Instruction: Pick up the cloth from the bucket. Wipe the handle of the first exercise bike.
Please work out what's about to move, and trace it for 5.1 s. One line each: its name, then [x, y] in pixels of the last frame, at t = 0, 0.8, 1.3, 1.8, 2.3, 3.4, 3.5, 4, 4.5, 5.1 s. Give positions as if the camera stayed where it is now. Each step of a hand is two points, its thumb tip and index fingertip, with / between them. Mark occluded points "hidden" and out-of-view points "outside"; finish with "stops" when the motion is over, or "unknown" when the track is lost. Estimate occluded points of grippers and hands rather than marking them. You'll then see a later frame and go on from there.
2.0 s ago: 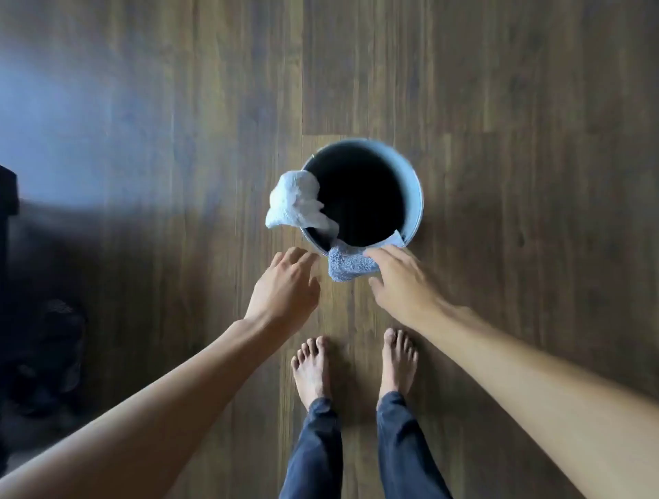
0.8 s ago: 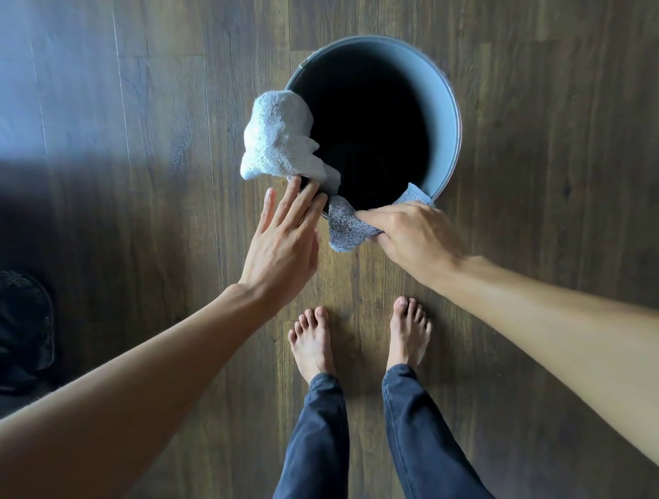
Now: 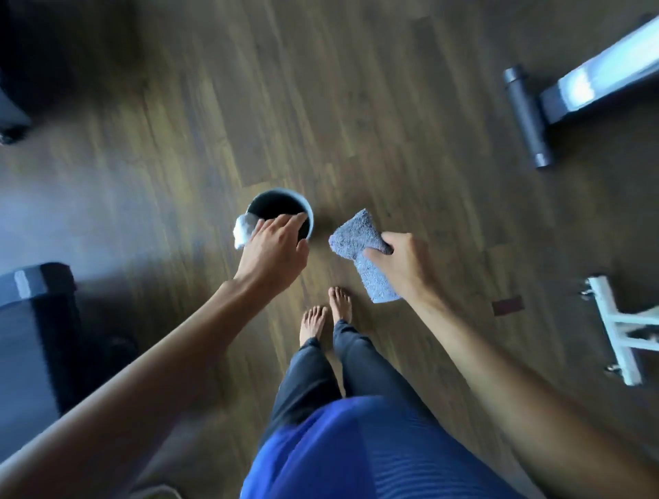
gray speckled cloth: [366, 255] outside outside outside outside outside outside outside outside outside
left hand: [304, 235]/[303, 208] outside outside outside outside outside outside outside outside outside
right hand: [369, 251]/[395, 259] outside outside outside outside outside outside outside outside outside

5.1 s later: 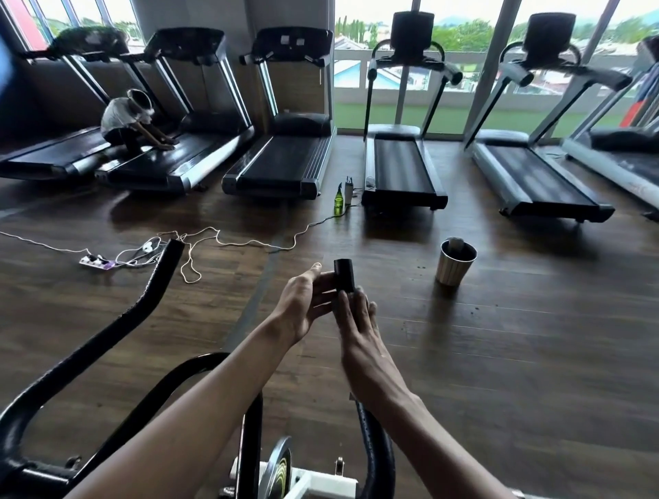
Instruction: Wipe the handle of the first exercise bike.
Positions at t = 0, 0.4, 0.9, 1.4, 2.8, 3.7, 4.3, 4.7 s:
gray speckled cloth: [336, 305] [337, 328] [347, 373] [354, 403] outside [397, 399] [347, 274] [350, 284]
left hand: [320, 267]/[342, 279] [313, 335]/[314, 322] [286, 422]/[279, 379] [282, 426]/[278, 387] outside/[258, 497] [342, 331]/[340, 317] [331, 267]/[352, 268] [374, 355]/[343, 349]
right hand: [359, 342]/[344, 285] [354, 363]/[344, 312] [356, 389]/[353, 341] [362, 430]/[360, 371] outside/[351, 467] [398, 365]/[384, 349] [356, 273]/[344, 256] [355, 305]/[341, 286]

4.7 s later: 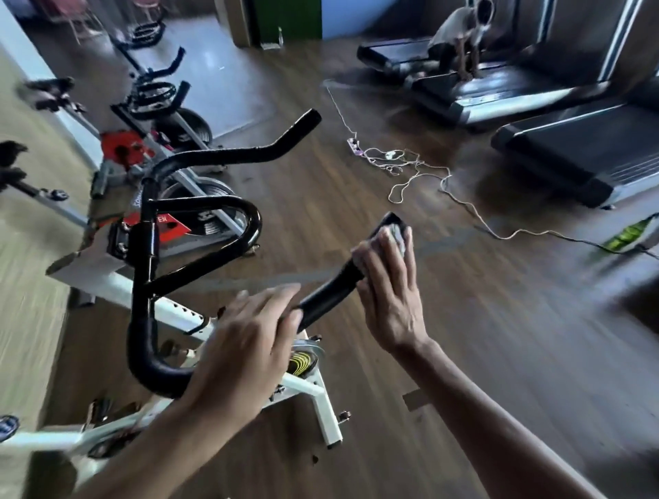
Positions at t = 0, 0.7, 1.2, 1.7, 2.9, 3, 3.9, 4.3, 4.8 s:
gray speckled cloth: [379, 247] [339, 290] [275, 345] [247, 355] [239, 372] [234, 373] [151, 375] [140, 357] [152, 369]
left hand: [296, 310]/[299, 285] [251, 393]/[233, 335] [205, 398]/[197, 349] [190, 398]/[180, 350] [237, 389]/[207, 354] [233, 386]/[204, 353] [138, 376]/[153, 329] [128, 368]/[150, 320] [139, 382]/[158, 338]
right hand: [364, 271]/[365, 239] [334, 306]/[336, 274] [279, 353]/[282, 312] [242, 376]/[240, 333] [253, 350]/[238, 335] [247, 351]/[237, 337] [215, 368]/[220, 345] [215, 371]/[222, 341] [215, 379]/[223, 339]

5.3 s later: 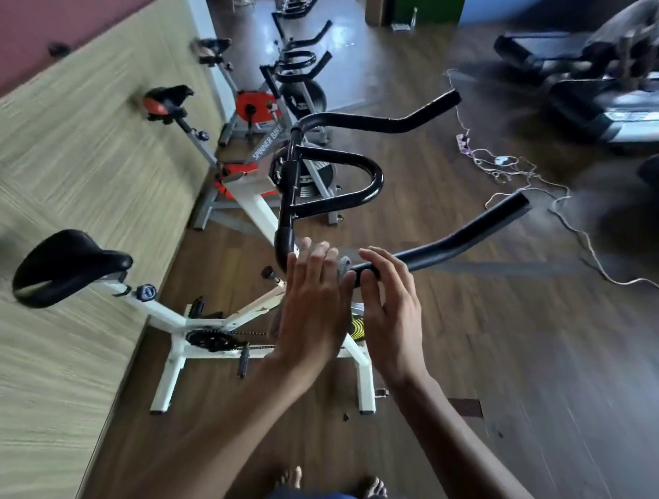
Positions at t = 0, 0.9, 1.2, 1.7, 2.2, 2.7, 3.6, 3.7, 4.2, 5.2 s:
gray speckled cloth: [343, 268] [290, 301] [346, 321] outside outside [618, 195] [519, 193] [510, 204] [512, 203] [419, 263]
left hand: [345, 271]/[333, 247] [275, 261]/[295, 246] [335, 258]/[356, 244] outside outside [580, 166]/[571, 167] [567, 176]/[555, 172] [571, 173]/[561, 172] [536, 196]/[518, 201] [443, 253]/[421, 260]
right hand: [369, 273]/[358, 254] [297, 269]/[307, 256] [375, 284]/[386, 261] outside outside [622, 164]/[608, 157] [504, 178]/[493, 185] [492, 187]/[483, 194] [502, 193]/[498, 200] [401, 257]/[396, 269]

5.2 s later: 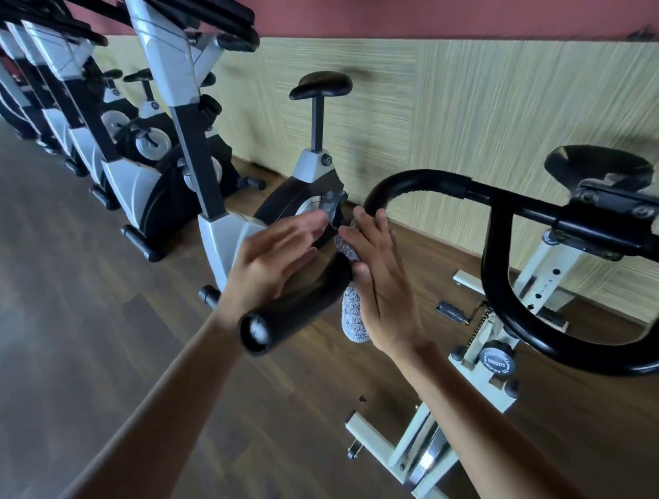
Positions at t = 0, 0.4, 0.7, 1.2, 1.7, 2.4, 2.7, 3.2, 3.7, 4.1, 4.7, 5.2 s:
gray speckled cloth: [352, 293] [371, 259] [380, 238] [424, 220] [417, 215] [200, 413] [249, 331] [266, 324] [312, 306] [345, 267] [373, 222] [412, 177]
left hand: [317, 241]/[329, 221] [365, 223]/[377, 223] [376, 205]/[382, 201] [380, 193]/[384, 176] [380, 198]/[382, 178] [254, 293]/[297, 299] [249, 293]/[249, 319] [231, 328]/[268, 341] [261, 269]/[302, 280] [333, 207]/[367, 215] [338, 193]/[374, 190] [346, 203]/[374, 193]
right hand: [363, 253]/[348, 224] [385, 216]/[373, 188] [395, 196]/[385, 172] [443, 179]/[452, 163] [442, 179]/[452, 156] [237, 393]/[266, 355] [252, 313]/[262, 292] [255, 334]/[231, 352] [306, 308]/[308, 344] [340, 259]/[339, 276] [377, 191]/[350, 239] [459, 178]/[384, 191]

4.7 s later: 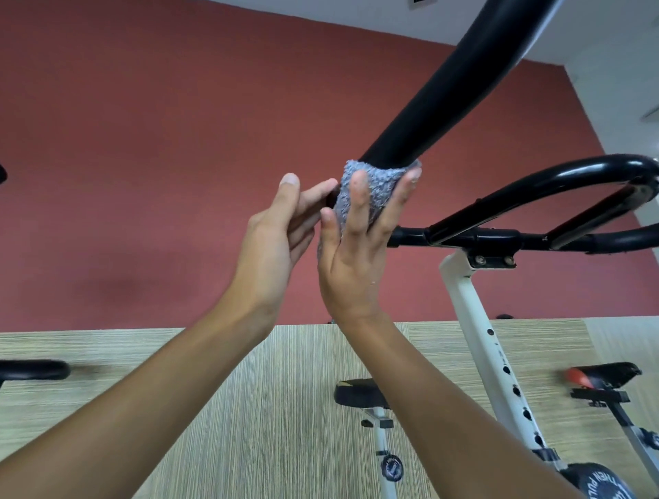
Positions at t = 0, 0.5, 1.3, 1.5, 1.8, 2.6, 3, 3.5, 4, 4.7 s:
gray speckled cloth: [369, 190] [343, 226] [375, 222] [378, 227] [370, 213] hidden hidden hidden outside outside
left hand: [291, 177]/[338, 184] [299, 199]/[340, 189] [312, 179]/[352, 178] [320, 186]/[346, 172] [311, 162]/[348, 169] outside unknown
right hand: [331, 202]/[372, 167] [376, 242]/[322, 230] [402, 261]/[375, 202] [414, 272]/[376, 218] [354, 236]/[362, 235] unknown

